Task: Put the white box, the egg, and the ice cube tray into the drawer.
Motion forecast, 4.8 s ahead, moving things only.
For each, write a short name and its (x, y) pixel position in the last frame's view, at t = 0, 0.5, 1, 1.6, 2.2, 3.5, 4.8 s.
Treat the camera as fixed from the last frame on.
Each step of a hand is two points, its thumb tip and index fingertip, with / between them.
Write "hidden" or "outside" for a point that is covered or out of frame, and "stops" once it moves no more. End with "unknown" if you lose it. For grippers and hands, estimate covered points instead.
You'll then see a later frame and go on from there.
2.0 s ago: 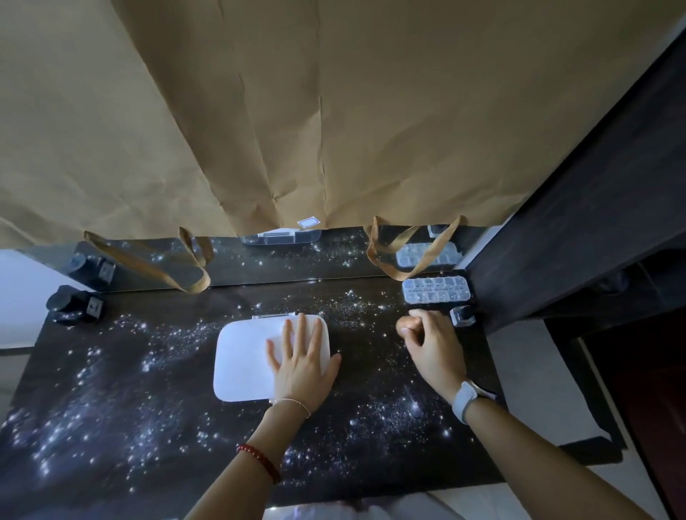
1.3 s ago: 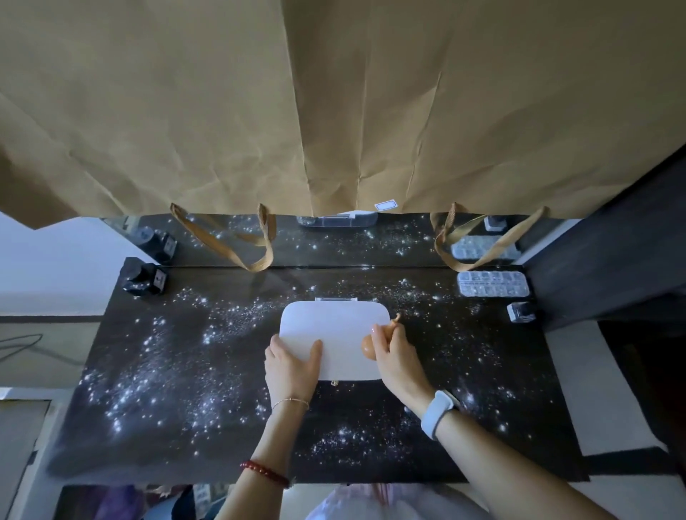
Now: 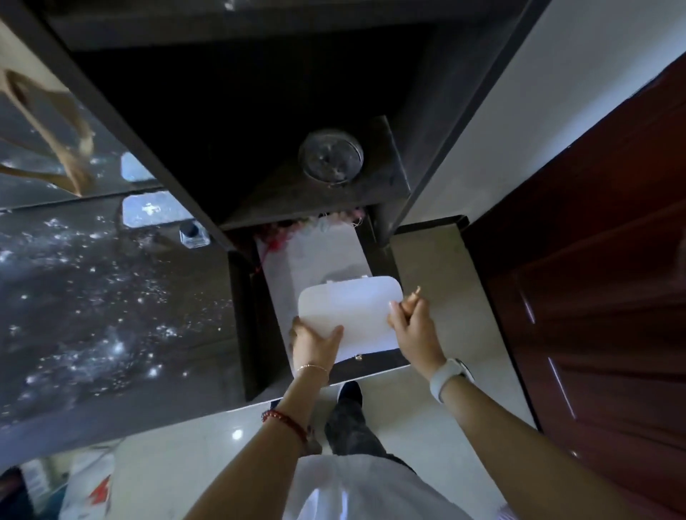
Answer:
white plastic box: (349, 315) (321, 282) (322, 281) (317, 281) stops
brown egg-shaped gourd: (407, 307) (365, 272) (397, 294) (380, 273) stops
clear ice cube tray: (155, 208) (155, 208) (155, 208) (155, 208) (155, 208) (150, 225) (336, 336)
small glass bottle with black cap: (193, 235) (193, 235) (193, 235) (193, 235) (193, 235) (203, 282) (390, 308)
left hand: (341, 327)/(305, 320) (321, 299)/(271, 292) (324, 315)/(319, 283) (320, 315)/(313, 280) (286, 333)/(278, 300) (155, 246)/(139, 217) (321, 352)/(314, 322)
right hand: (393, 303)/(403, 311) (352, 272)/(364, 271) (386, 300)/(393, 292) (372, 286)/(387, 255) (338, 294)/(336, 271) (190, 284)/(194, 257) (385, 311)/(392, 296)

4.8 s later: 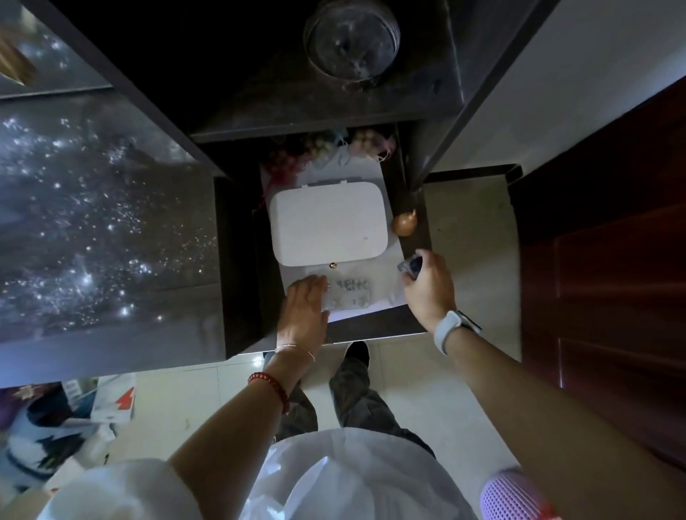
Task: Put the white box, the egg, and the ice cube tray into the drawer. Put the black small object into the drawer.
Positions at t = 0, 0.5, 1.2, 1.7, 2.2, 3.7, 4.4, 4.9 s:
small black ink bottle: hidden hidden outside outside outside outside (364, 484) (411, 317)
left hand: (326, 308)/(321, 273) (323, 312)/(317, 273) outside outside outside outside (290, 449)/(302, 390) (356, 331)/(356, 287)
right hand: (405, 271)/(415, 253) (392, 277)/(412, 247) outside outside outside outside (328, 495)/(389, 457) (395, 324)/(430, 299)

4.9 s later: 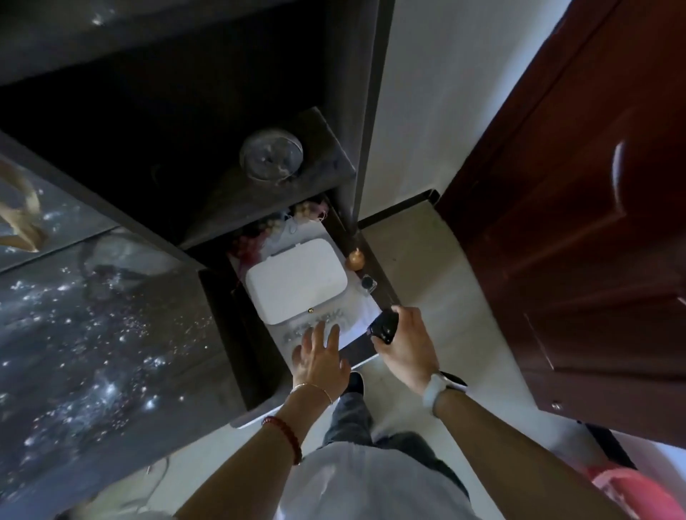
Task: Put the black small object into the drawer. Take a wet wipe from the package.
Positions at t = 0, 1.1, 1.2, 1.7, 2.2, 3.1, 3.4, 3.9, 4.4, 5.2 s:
small black ink bottle: (384, 326) (369, 314) stops
left hand: (346, 353)/(334, 319) (360, 342)/(351, 308) (380, 330)/(372, 296) (663, 507)/(673, 467) outside outside outside outside outside outside
right hand: (372, 334)/(392, 306) (397, 315)/(410, 293) (429, 323)/(442, 301) outside outside outside outside outside outside outside

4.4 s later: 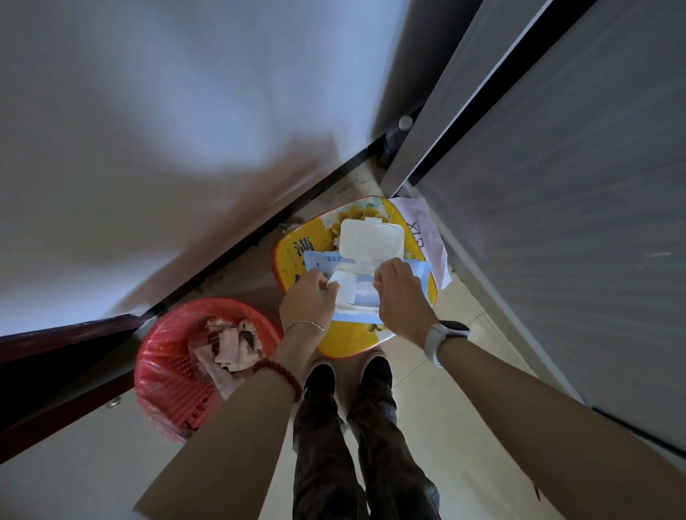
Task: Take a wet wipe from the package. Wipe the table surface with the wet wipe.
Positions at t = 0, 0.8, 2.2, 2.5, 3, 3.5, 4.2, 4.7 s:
white wet wipe: (345, 286) (498, 262) hidden hidden hidden hidden hidden hidden
left hand: (333, 279)/(327, 286) (403, 311)/(361, 207) unknown
right hand: (381, 283)/(377, 281) (512, 205)/(535, 232) unknown

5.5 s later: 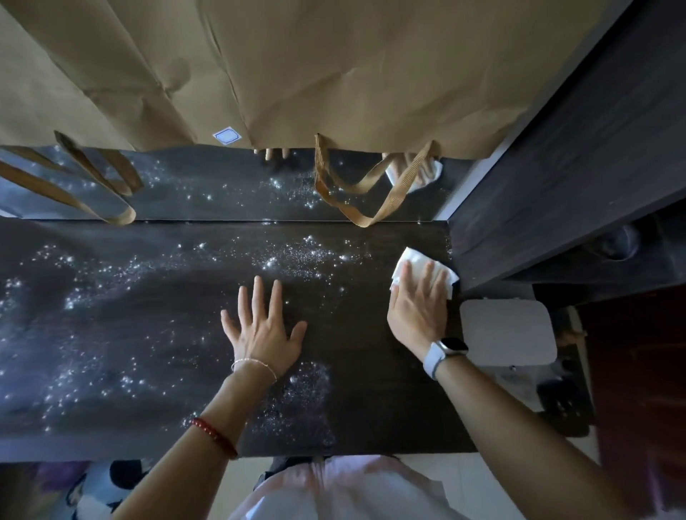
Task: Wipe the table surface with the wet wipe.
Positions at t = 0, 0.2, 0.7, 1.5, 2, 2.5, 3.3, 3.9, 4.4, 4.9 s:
white wet wipe: (423, 271) (431, 232) (434, 244) (417, 239) (343, 266) (327, 304) (430, 329) (389, 408) (338, 386) (337, 387)
left hand: (301, 317)/(273, 277) (320, 296)/(288, 260) (322, 302)/(289, 264) (318, 303)/(288, 266) (298, 297)/(290, 266) (291, 300)/(285, 267) (293, 301)/(287, 268) (274, 320)/(270, 292) (244, 369)/(237, 332) (244, 370)/(236, 334)
right hand: (395, 286)/(408, 259) (412, 245)/(428, 222) (418, 259)/(435, 235) (397, 250)/(405, 219) (348, 290)/(325, 259) (350, 325)/(321, 300) (422, 362)/(428, 322) (382, 439)/(387, 401) (329, 410)/(342, 370) (337, 420)/(339, 374)

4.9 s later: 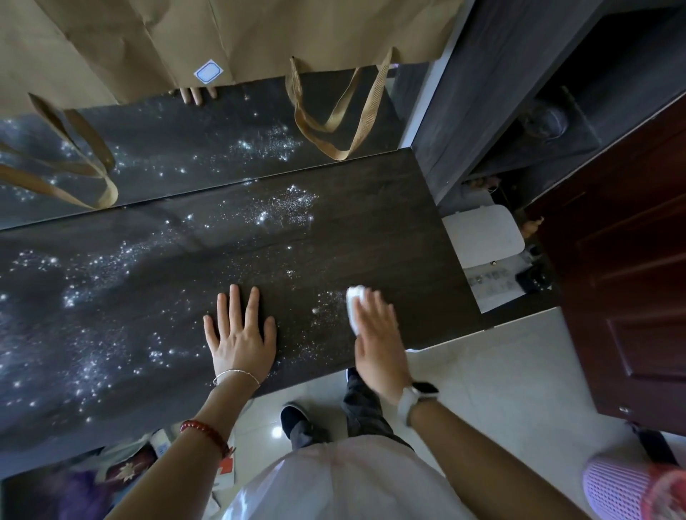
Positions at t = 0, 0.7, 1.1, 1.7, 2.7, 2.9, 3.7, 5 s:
white wet wipe: (357, 305) (313, 333) (248, 323) (255, 282) (291, 345) (78, 395) outside outside
left hand: (268, 315)/(250, 286) (189, 356)/(177, 327) (172, 377)/(159, 347) (164, 383)/(150, 350) (53, 414)/(46, 380) outside outside outside
right hand: (364, 333)/(356, 292) (340, 359)/(312, 316) (273, 354)/(250, 310) (267, 313)/(258, 267) (280, 379)/(297, 337) (100, 429)/(76, 382) (50, 420)/outside outside

